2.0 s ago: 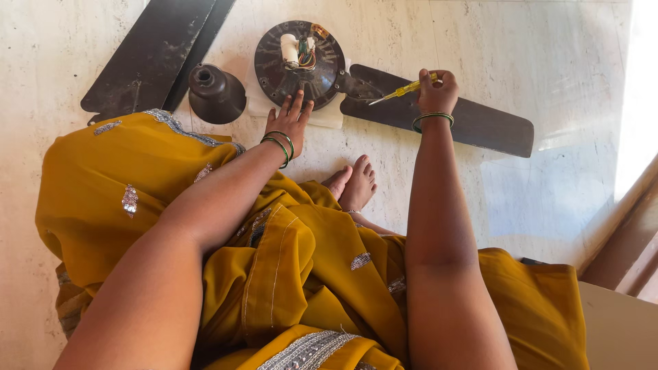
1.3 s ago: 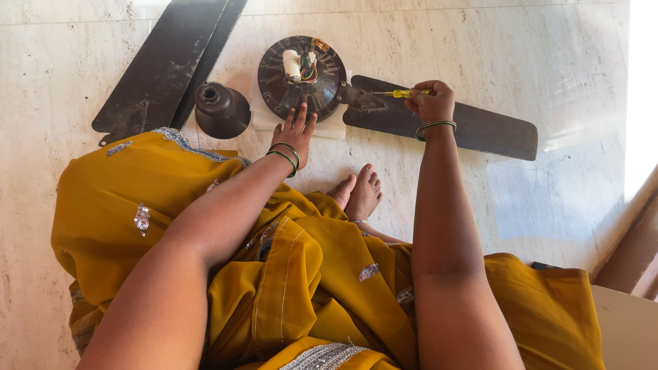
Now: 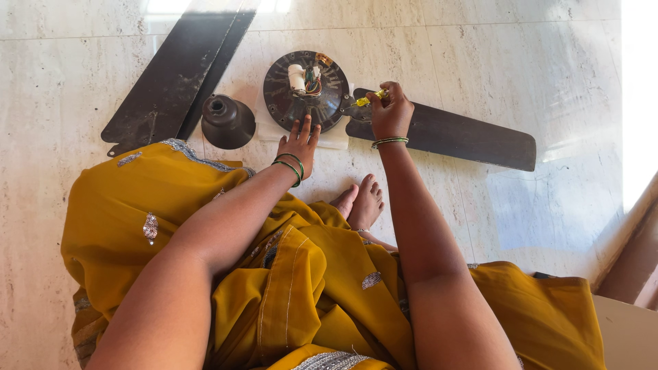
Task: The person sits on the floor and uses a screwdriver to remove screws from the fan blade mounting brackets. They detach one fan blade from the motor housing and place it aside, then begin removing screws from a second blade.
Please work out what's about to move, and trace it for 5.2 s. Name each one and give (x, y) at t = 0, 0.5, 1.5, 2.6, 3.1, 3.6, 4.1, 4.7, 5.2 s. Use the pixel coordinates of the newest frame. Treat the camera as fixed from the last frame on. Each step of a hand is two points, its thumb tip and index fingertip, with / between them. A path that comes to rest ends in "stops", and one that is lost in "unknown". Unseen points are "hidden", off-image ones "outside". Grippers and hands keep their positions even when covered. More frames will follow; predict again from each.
yellow-handled screwdriver: (365, 101) (362, 99) (360, 100) (355, 100) (349, 102) (344, 102) (344, 104) (351, 104) (355, 105)
right hand: (369, 94)/(381, 88) (366, 93)/(375, 92) (361, 92)/(373, 94) (357, 93)/(364, 96) (353, 96)/(358, 93) (353, 106)/(345, 93) (353, 114)/(342, 91) (360, 107)/(355, 97) (367, 108)/(357, 98)

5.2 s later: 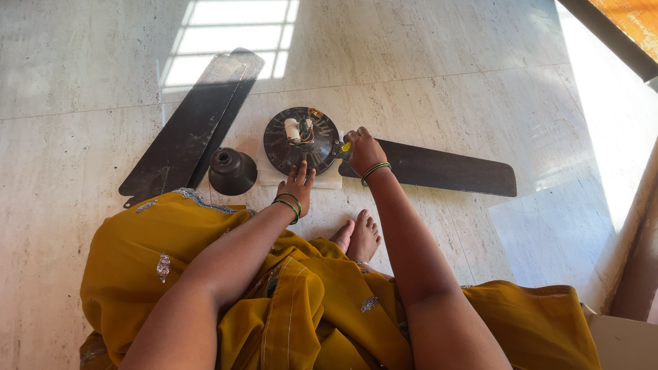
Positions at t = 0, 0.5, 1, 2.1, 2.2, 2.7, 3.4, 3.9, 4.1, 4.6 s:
right hand: (356, 149)/(347, 141) (354, 148)/(347, 139) (347, 149)/(346, 141) (347, 153)/(336, 141) (346, 147)/(339, 138) (349, 144)/(349, 137) (344, 150)/(337, 136) (338, 141)/(349, 136) (344, 137)/(349, 135) (341, 147)/(341, 138)

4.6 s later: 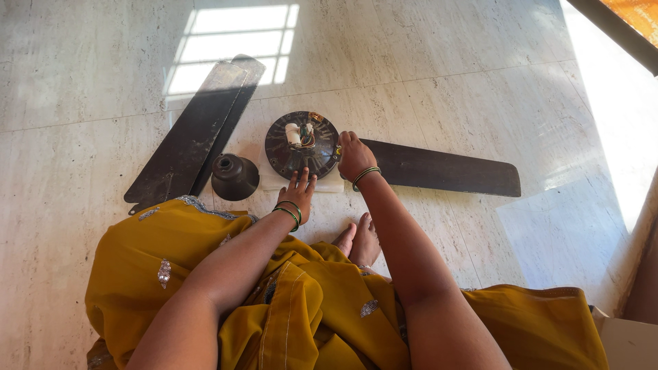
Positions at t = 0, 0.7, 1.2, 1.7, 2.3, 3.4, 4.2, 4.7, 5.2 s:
yellow-handled screwdriver: (339, 150) (350, 145) (357, 142) (354, 144) (351, 145) (349, 148) (354, 146) stops
right hand: (342, 153)/(342, 144) (348, 142)/(353, 140) (362, 139)/(363, 133) (359, 140)/(362, 133) (355, 143)/(359, 135) (347, 141)/(361, 144) (361, 149)/(358, 142) stops

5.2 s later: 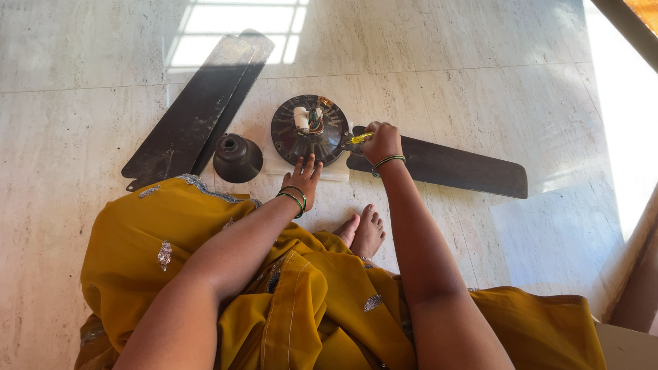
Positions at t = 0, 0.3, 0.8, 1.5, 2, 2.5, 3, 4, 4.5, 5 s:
yellow-handled screwdriver: (360, 139) (361, 138) (352, 139) (351, 138) (353, 139) (357, 139) (358, 138) (348, 140) (350, 135) (349, 132)
right hand: (371, 137)/(368, 133) (372, 137)/(370, 134) (354, 135)/(362, 132) (354, 136)/(357, 131) (356, 136)/(363, 133) (360, 132)/(368, 132) (363, 131)/(367, 133) (349, 135)/(359, 133) (351, 131)/(363, 129) (351, 129)/(357, 126)

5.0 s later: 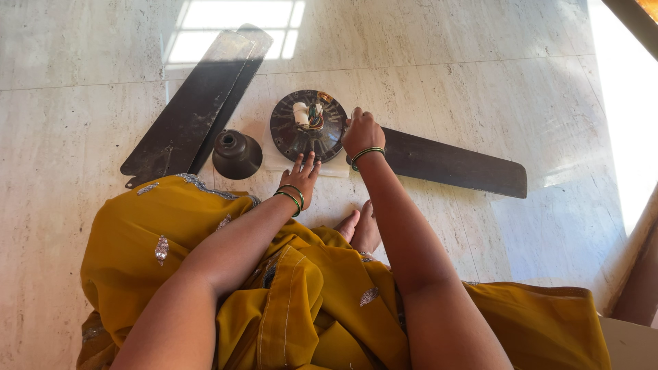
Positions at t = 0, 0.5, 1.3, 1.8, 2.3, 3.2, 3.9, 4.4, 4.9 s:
right hand: (349, 123)/(356, 121) (354, 129)/(351, 122) (360, 125)/(363, 121) (352, 131)/(350, 121) (361, 123)/(369, 124) (355, 131)/(351, 122) (353, 126)/(361, 119) stops

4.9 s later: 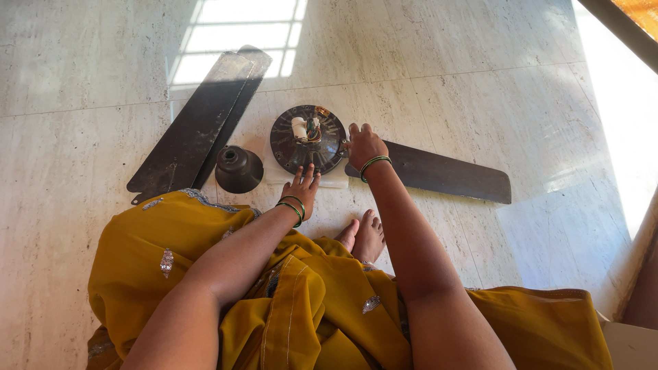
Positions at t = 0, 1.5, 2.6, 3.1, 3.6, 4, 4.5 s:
right hand: (347, 147)/(354, 134) (347, 152)/(342, 140) (356, 151)/(354, 141) (359, 139)/(363, 136) (357, 136)/(362, 137) (352, 139)/(358, 137) (351, 136)/(357, 135)

